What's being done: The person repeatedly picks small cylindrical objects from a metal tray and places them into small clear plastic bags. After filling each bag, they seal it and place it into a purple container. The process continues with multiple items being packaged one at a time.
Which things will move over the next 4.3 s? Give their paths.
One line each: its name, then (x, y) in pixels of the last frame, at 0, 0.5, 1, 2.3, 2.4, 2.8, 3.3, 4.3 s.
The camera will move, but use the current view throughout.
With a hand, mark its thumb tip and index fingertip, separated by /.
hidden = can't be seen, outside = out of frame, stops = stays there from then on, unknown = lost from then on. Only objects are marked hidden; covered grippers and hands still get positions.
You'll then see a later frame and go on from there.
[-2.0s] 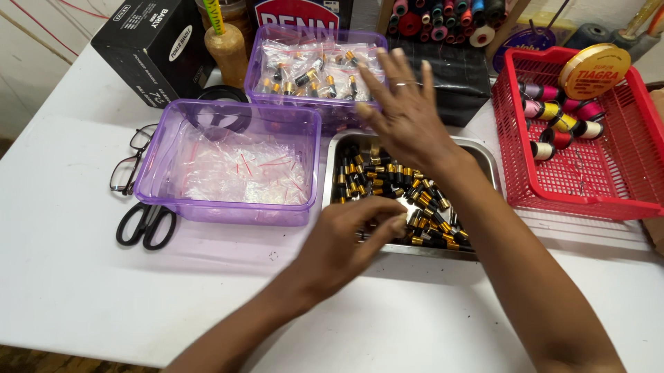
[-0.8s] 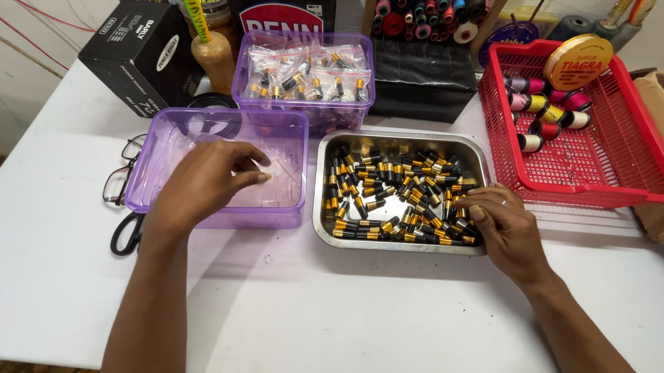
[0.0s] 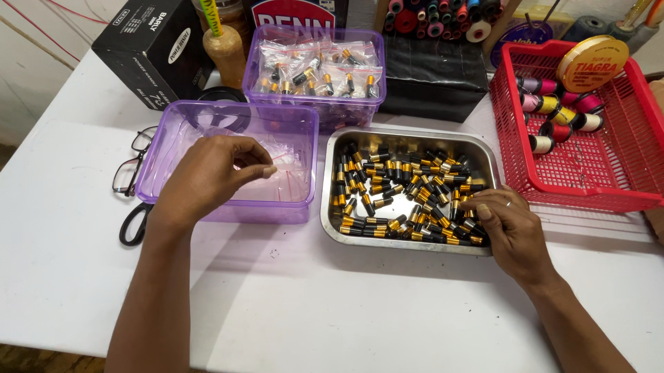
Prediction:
small clear zip bag: hidden hidden hidden (435, 200) (434, 200) (443, 199) (435, 199) (387, 148)
left hand: (276, 170)/(270, 174) (271, 198)/(270, 172) (264, 185)/(264, 168) (434, 186)/(435, 196) (434, 184)/(439, 193) (442, 193)/(451, 176) (447, 213)/(455, 188) (400, 145)/(395, 131)
right hand: (479, 208)/(463, 207) (478, 211)/(461, 206) (478, 210)/(461, 206) (456, 213)/(453, 198) (452, 212)/(451, 196) (450, 208)/(452, 204) (449, 196)/(440, 203) (421, 226)/(426, 219)

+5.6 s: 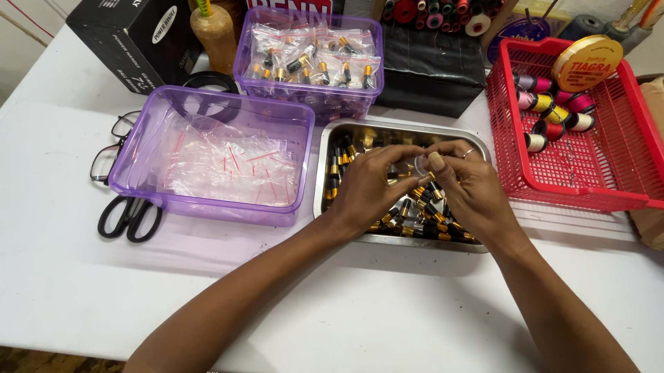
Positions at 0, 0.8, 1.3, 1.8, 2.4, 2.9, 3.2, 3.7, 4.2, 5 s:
small clear zip bag: (413, 168) (419, 159) (418, 158) (420, 164) (426, 170) (427, 164) (423, 159) (414, 173) (412, 173) (401, 169)
pair of black and gold cylinders: (423, 166) (414, 170) (415, 170) (419, 173) (425, 178) (425, 173) (417, 165) (405, 175) (404, 181) (394, 179)
left hand: (423, 182)/(425, 148) (425, 168)/(422, 155) (418, 159)/(416, 155) (423, 167)/(421, 160) (423, 177)/(422, 167) (415, 164)/(410, 169) (428, 179)/(418, 155) (430, 178)/(424, 158) (412, 155)/(409, 160) (402, 148)/(404, 143)
right hand: (430, 156)/(419, 175) (430, 158)/(432, 159) (431, 154)/(432, 160) (425, 154)/(426, 159) (434, 148)/(432, 154) (440, 142)/(433, 150) (433, 149)/(435, 151) (421, 166)/(422, 164) (425, 173)/(429, 174) (425, 168)/(422, 140)

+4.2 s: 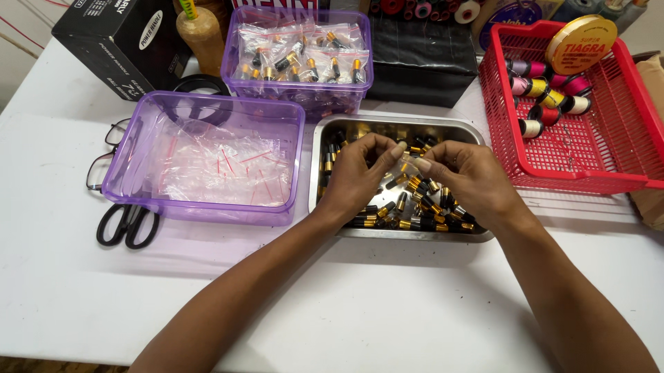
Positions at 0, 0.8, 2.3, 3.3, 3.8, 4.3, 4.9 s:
small clear zip bag: (405, 166) (394, 162) (415, 151) (396, 134) (336, 37) (329, 38) (338, 35)
pair of black and gold cylinders: (397, 174) (386, 173) (412, 163) (392, 145) (339, 41) (332, 40) (339, 38)
left hand: (403, 147)/(400, 153) (392, 140)/(395, 135) (409, 154)/(403, 156) (366, 121)/(377, 130) (380, 131)/(393, 153) (382, 132)/(392, 157) (240, 159)/(236, 146)
right hand: (418, 164)/(421, 165) (417, 160)/(412, 132) (430, 140)/(428, 152) (401, 132)/(401, 122) (353, 34)/(352, 30) (343, 45)/(351, 67) (442, 191)/(436, 175)

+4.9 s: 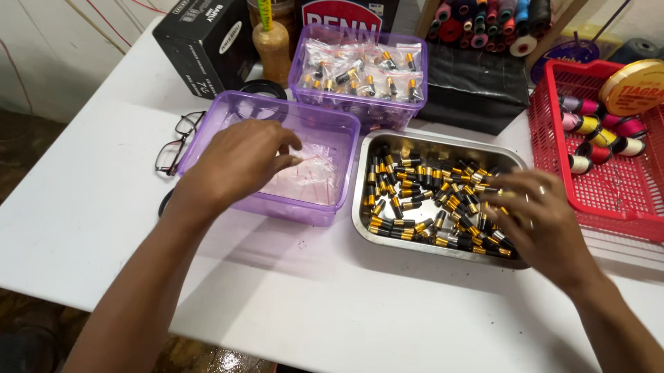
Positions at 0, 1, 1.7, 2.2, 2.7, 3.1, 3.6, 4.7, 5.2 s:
small clear zip bag: hidden (348, 117) (472, 233) (460, 237) (436, 199) (419, 178) (415, 167) stops
left hand: (300, 161)/(296, 148) (343, 137)/(337, 135) (474, 240)/(476, 227) (475, 220)/(475, 222) (451, 210)/(453, 171) (435, 194)/(435, 160) (432, 175)/(422, 147) (427, 168)/(416, 146) (429, 174)/(416, 148)
right hand: (487, 215)/(482, 198) (491, 239)/(490, 227) (492, 240)/(497, 233) (477, 244)/(482, 229) (454, 209)/(451, 201) (428, 183)/(422, 183) (425, 201)/(428, 186) (406, 206)/(414, 202) (436, 170)/(438, 154)

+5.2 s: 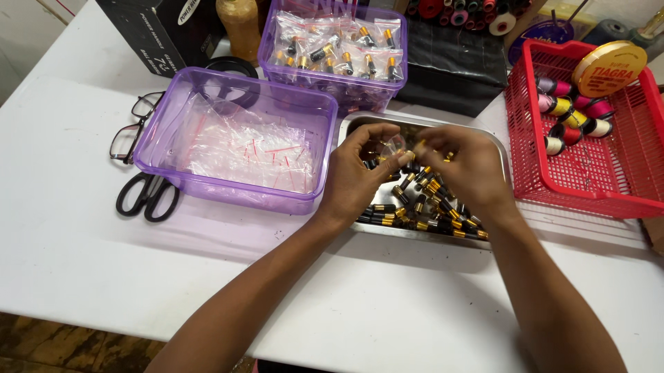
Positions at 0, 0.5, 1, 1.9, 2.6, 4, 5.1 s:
small clear zip bag: (392, 148) (398, 156) (400, 158) (412, 152) (409, 162) (425, 157) (429, 164)
pair of black and gold cylinders: (419, 148) (411, 152) (396, 158) (410, 159) hidden (421, 172) (424, 169)
left hand: (409, 156)/(396, 129) (417, 167)/(409, 134) (423, 177)/(413, 129) (408, 145)/(406, 145) (409, 147)/(410, 156) (417, 158)/(412, 162) (419, 162)/(414, 159)
right hand: (416, 152)/(418, 136) (413, 145)/(414, 136) (418, 156)/(414, 153) (422, 146)/(426, 154) (416, 156)/(413, 163) (433, 132)/(419, 152) (442, 153)/(437, 157)

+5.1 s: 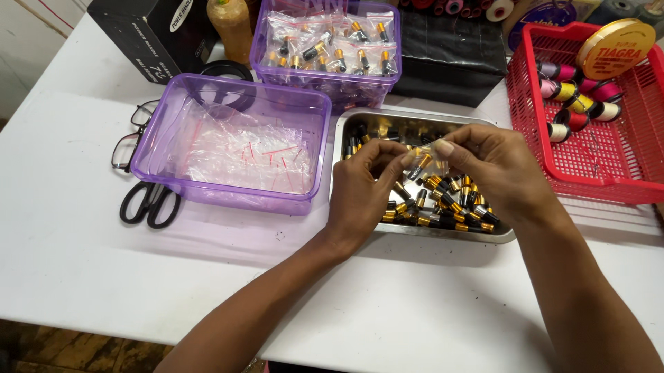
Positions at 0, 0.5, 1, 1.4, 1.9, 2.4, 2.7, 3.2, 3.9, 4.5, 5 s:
small clear zip bag: (425, 160) (423, 160) (424, 159) (421, 155) (421, 155) (429, 169) (427, 166) (402, 143) (360, 18) (340, 28) (365, 25)
pair of black and gold cylinders: (420, 165) (420, 165) (424, 162) (422, 160) (422, 161) (428, 174) (425, 173) (402, 153) (364, 22) (338, 31) (367, 28)
left hand: (414, 157)/(410, 155) (414, 152)/(409, 154) (428, 178)/(414, 158) (427, 179)/(414, 159) (424, 177)/(416, 159) (426, 167)/(423, 171) (420, 163)/(420, 166) (398, 143)/(396, 142) (385, 145)/(392, 138) (405, 154)/(412, 147) (283, 138)/(274, 138)
right hand: (438, 148)/(434, 152) (434, 143)/(433, 145) (437, 137)/(434, 139) (430, 144)/(434, 126) (429, 149)/(428, 148) (424, 151)/(424, 157) (429, 143)/(427, 151) (419, 155)/(411, 140) (379, 22)/(374, 7) (350, 31)/(345, 16) (467, 184)/(466, 171)

